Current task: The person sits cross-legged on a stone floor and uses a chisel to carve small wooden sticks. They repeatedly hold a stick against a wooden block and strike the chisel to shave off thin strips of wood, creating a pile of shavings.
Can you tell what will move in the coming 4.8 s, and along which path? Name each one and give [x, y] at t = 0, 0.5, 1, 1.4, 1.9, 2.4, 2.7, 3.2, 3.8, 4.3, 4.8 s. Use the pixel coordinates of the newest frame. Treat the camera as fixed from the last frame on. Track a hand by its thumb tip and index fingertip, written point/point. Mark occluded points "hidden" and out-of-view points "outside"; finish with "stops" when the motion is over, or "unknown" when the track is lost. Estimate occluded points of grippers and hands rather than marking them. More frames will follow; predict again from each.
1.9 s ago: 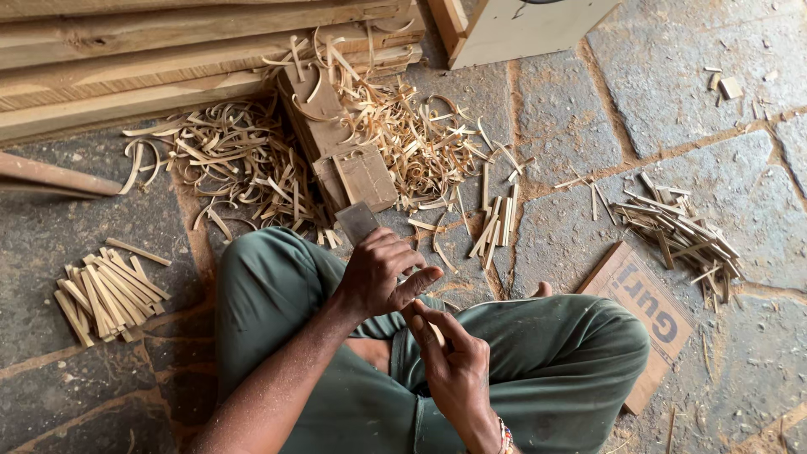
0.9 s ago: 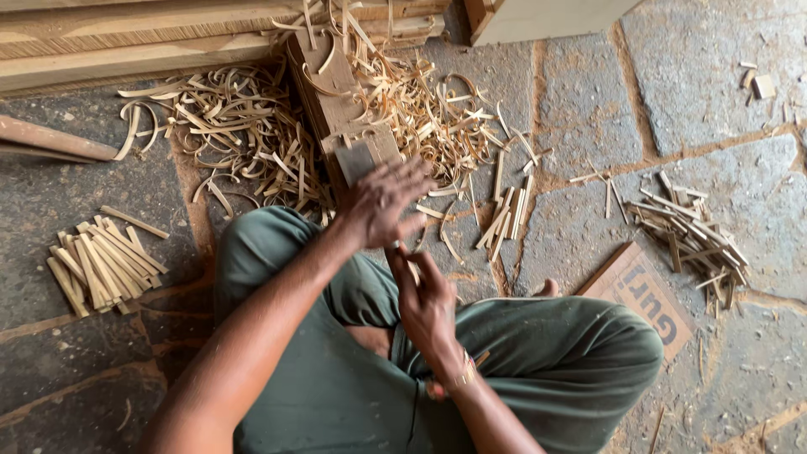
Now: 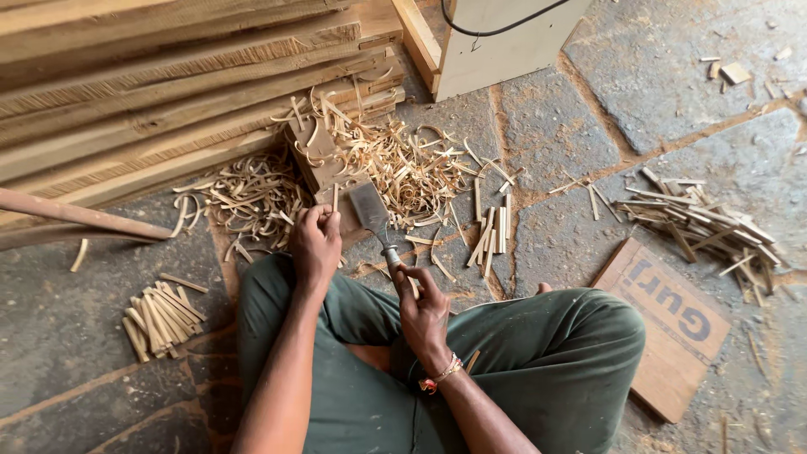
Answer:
wide chisel with wooden handle: [385, 241] [369, 242] [372, 242] [374, 243] [362, 249] [351, 246] [349, 248] [358, 239] [392, 224] [397, 235] [397, 238]
small flat wooden stick: [335, 199] [327, 247] hidden hidden hidden hidden hidden hidden hidden hidden hidden
small flat wooden stick: hidden hidden hidden hidden hidden hidden [493, 237] [455, 263] [371, 214] [332, 207] [353, 212]
left hand: [337, 212]/[330, 213] [325, 223]/[324, 212] [159, 310]/[155, 306] [161, 312]/[153, 311] [301, 244]/[299, 241] [464, 237]/[461, 242] [492, 239]/[487, 235] [436, 258]/[437, 245] [354, 220]/[345, 210] [337, 209]/[328, 204] [341, 192]/[332, 187]
right hand: [402, 275]/[401, 270] [378, 282]/[391, 268] [376, 284]/[395, 266] [377, 287]/[396, 267] [361, 296]/[382, 276] [347, 295]/[365, 279] [344, 297]/[364, 278] [376, 291]/[382, 266] [389, 275]/[404, 265] [392, 276]/[406, 268] [390, 280]/[406, 273]

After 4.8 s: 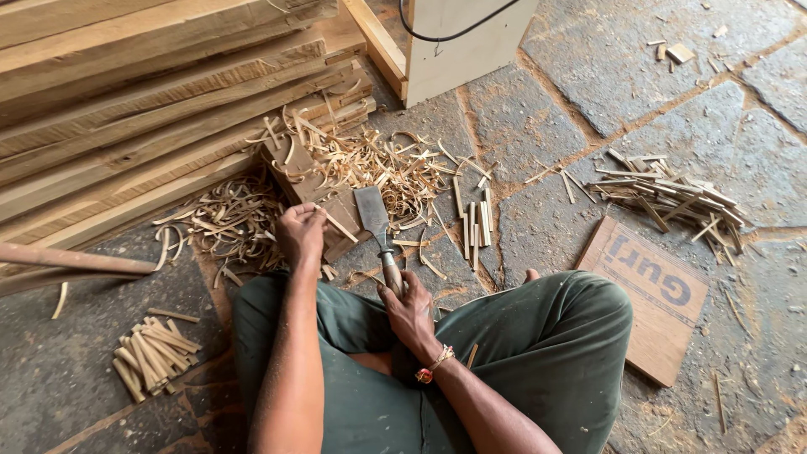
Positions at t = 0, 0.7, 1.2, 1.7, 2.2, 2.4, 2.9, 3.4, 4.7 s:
wide chisel with wooden handle: [383, 245] [386, 251] [387, 251] [401, 257] [390, 293] [389, 292] [395, 296] [373, 252] [396, 292]
left hand: [322, 206]/[313, 203] [328, 221]/[322, 225] [333, 220]/[328, 224] [386, 241]/[389, 238] [426, 288]/[398, 300] [425, 284]/[398, 298] [435, 298]/[424, 273] [416, 257]/[413, 215] [438, 292]/[440, 269]
right hand: [381, 287]/[396, 278] [383, 291]/[399, 282] [384, 292]/[399, 282] [420, 302]/[425, 275] [425, 338]/[422, 318] [424, 336]/[421, 315] [425, 344]/[421, 335] [396, 293]/[396, 291] [420, 336]/[420, 336]

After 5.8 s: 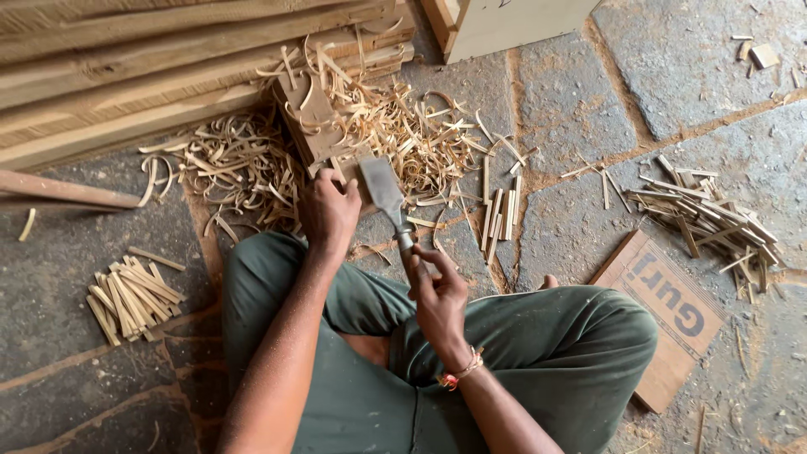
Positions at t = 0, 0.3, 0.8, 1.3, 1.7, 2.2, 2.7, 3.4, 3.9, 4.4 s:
wide chisel with wooden handle: [398, 222] [397, 226] [401, 226] [400, 272] [401, 270] [398, 261] [380, 220] [398, 269] [401, 274] [390, 248]
left hand: [352, 180]/[340, 183] [339, 184]/[338, 195] [355, 164]/[353, 173] [441, 280]/[409, 279] [444, 277]/[410, 279] [431, 270]/[444, 231] [424, 214]/[427, 166] [442, 280]/[430, 262] [433, 284]/[440, 258] [432, 249]/[441, 204]
right hand: [416, 259]/[414, 247] [411, 261]/[409, 252] [419, 267]/[418, 254] [428, 328]/[428, 311] [426, 324]/[425, 314] [418, 315]/[419, 318] [397, 260]/[398, 261] [421, 321]/[420, 304] [422, 331]/[422, 333] [408, 293]/[408, 291]

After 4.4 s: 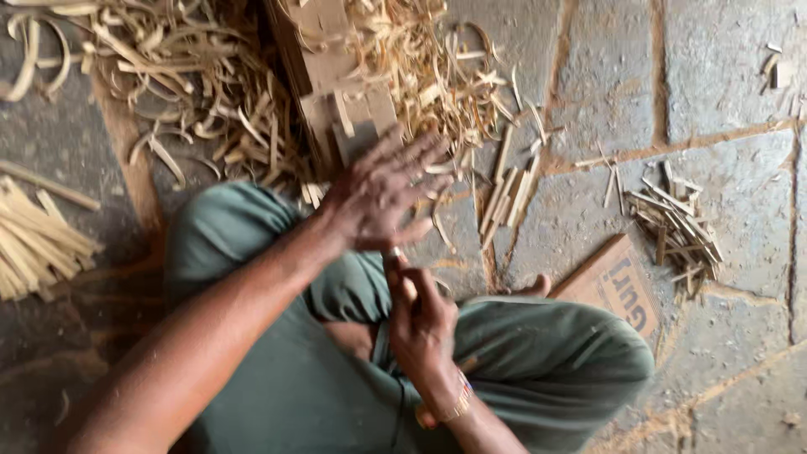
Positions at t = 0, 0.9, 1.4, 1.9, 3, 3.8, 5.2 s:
wide chisel with wooden handle: [382, 212] [376, 180] [408, 209] [404, 209] [414, 249] [405, 250] [373, 183]
small flat wooden stick: [344, 116] [342, 113] [340, 111] [332, 111] [343, 132] stops
left hand: [427, 219]/[448, 168] [427, 161]/[430, 120] [353, 124]/[337, 125] [336, 126]/[330, 130] [464, 267]/[418, 250] [461, 273]/[446, 223] [234, 31]/[156, 17]
right hand: [400, 272]/[399, 269] [389, 227]/[388, 222] [417, 256]/[418, 243] [413, 257]/[413, 244] [445, 311]/[442, 294] [435, 312]/[431, 303] [379, 239]/[398, 210]

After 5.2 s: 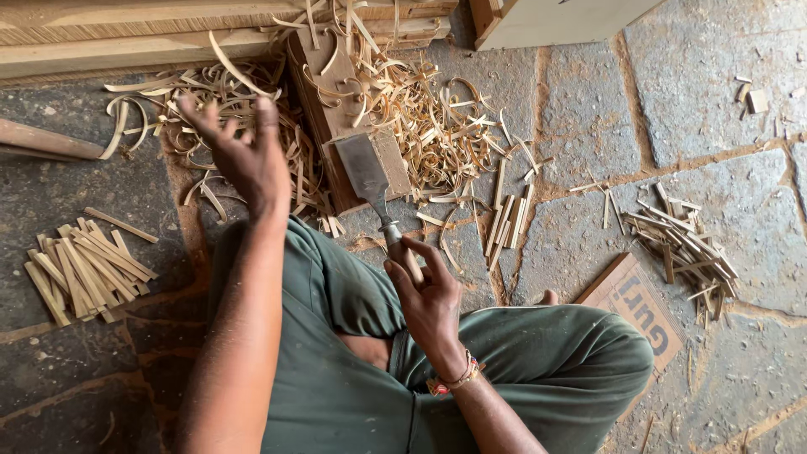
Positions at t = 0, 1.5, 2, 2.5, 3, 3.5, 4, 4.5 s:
wide chisel with wooden handle: [383, 214] [409, 273] [384, 221] [411, 243] [412, 264] [388, 215] [420, 226] [408, 225]
left hand: [270, 101]/[211, 97] [445, 285]/[452, 250] [430, 232]/[443, 175] [459, 264]/[441, 252] [461, 288]/[460, 253] [436, 226]/[453, 178] [354, 163]/[337, 164] [348, 178]/[341, 173]
right hand: [391, 264]/[407, 238] [435, 333]/[432, 329] [406, 273]/[407, 276] [440, 304]/[435, 293] [436, 319]/[433, 322] [404, 261]/[405, 266] [433, 269]/[431, 256] [416, 262]/[416, 255]

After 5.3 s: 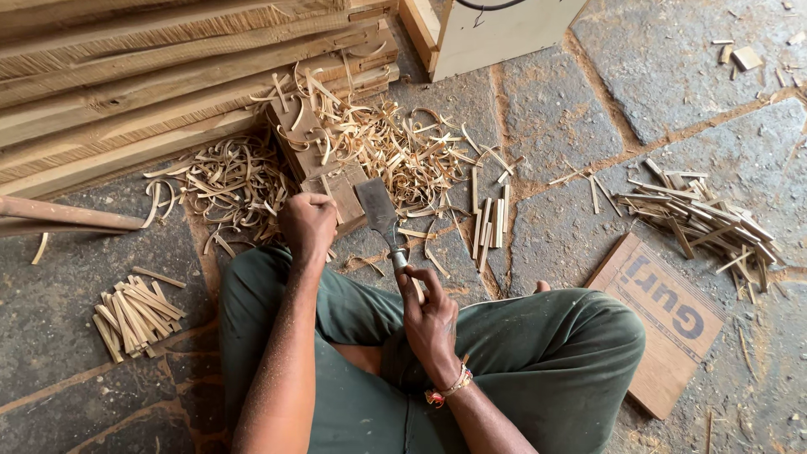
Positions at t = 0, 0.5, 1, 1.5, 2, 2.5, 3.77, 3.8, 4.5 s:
wide chisel with wooden handle: [392, 243] [394, 245] [402, 244] [398, 282] stops
left hand: [331, 202]/[328, 203] [336, 200]/[333, 207] [341, 196]/[337, 206] [434, 282]/[406, 283] [431, 269]/[403, 278] [434, 270]/[404, 280] [435, 271]/[406, 281] [435, 270]/[406, 280] [431, 269]/[433, 232]
right hand: [403, 278]/[406, 272] [405, 281]/[408, 273] [419, 279]/[420, 270] [430, 334]/[427, 318] [429, 330]/[429, 316] [431, 332]/[430, 317] [431, 332]/[429, 322] [430, 332]/[429, 322] [423, 341]/[422, 339]

